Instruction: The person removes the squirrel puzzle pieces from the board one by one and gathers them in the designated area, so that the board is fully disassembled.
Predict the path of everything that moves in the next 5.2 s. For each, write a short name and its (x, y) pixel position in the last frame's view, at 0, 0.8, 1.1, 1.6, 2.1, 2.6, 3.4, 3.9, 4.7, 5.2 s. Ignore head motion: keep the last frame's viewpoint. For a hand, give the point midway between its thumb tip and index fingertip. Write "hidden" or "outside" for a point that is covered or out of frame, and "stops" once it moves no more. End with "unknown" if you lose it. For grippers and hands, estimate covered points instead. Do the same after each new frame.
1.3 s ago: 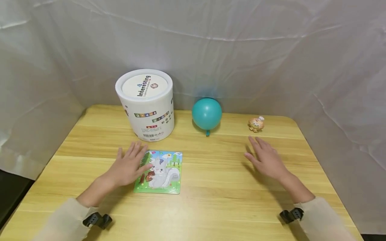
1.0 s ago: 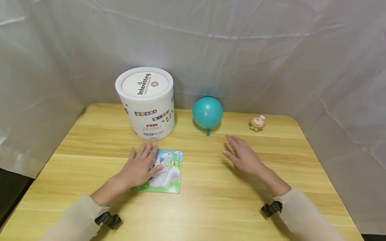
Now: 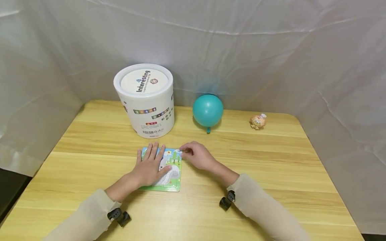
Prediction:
green and blue corner puzzle piece with trees: (175, 157) (175, 157) (175, 156) (175, 156) (181, 152) (215, 146) (252, 150) (255, 150) stops
right hand: (182, 152) (179, 154) (179, 152) (178, 150) (186, 146) (221, 140) (255, 145) (258, 146) (239, 140) (200, 146)

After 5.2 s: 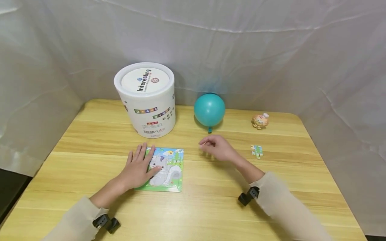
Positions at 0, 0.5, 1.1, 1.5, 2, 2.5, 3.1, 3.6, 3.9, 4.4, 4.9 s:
blue sky puzzle piece with squirrel ear: (163, 156) (163, 156) (163, 156) (165, 155) (165, 155) (165, 154) (164, 153) (190, 144) (209, 143) (233, 143) (241, 147)
right hand: (201, 146) (178, 153) (172, 156) (172, 157) (172, 157) (171, 157) (173, 154) (198, 145) (217, 143) (242, 144) (248, 147)

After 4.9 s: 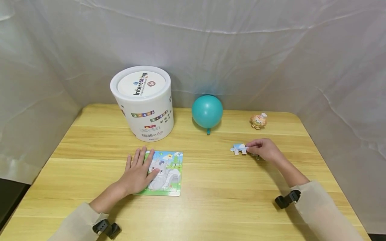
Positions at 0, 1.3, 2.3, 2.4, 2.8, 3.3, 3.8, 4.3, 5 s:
corner puzzle piece with green treetop: (149, 158) (149, 158) (149, 158) (149, 158) (148, 158) (148, 158) (148, 158) (148, 158) (155, 154)
right hand: (247, 148) (186, 147) (158, 160) (157, 161) (155, 162) (156, 163) (155, 164) (155, 163) (163, 156)

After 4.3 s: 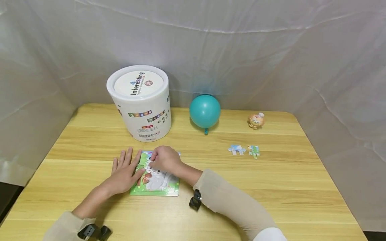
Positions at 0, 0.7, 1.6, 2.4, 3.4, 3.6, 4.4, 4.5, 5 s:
corner puzzle piece with green treetop: (145, 158) (153, 154) (211, 146) (219, 147) stops
left hand: (144, 159) (144, 159) (144, 159) (145, 159) (165, 168) (166, 170) unknown
right hand: (153, 164) (161, 156) (216, 148) (224, 149) (178, 160) (175, 164) stops

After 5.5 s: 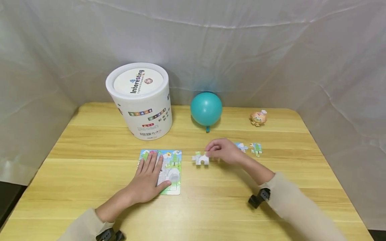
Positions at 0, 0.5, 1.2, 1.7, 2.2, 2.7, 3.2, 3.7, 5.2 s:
grey and green puzzle piece with squirrel tail: (201, 159) (239, 158) (261, 163) stops
right hand: (207, 154) (245, 154) (266, 159) (264, 159) (252, 151) (212, 148) (178, 156) (164, 164) (162, 162)

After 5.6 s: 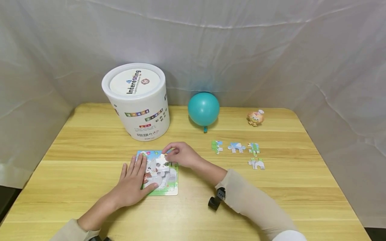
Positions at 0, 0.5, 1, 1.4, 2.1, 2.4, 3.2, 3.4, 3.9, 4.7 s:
pale grey puzzle piece with squirrel body: (162, 165) (197, 160) (232, 160) (240, 162) stops
right hand: (165, 157) (199, 151) (235, 151) (243, 155) (228, 152) (207, 150) (155, 164) (152, 166) (150, 169) (150, 165)

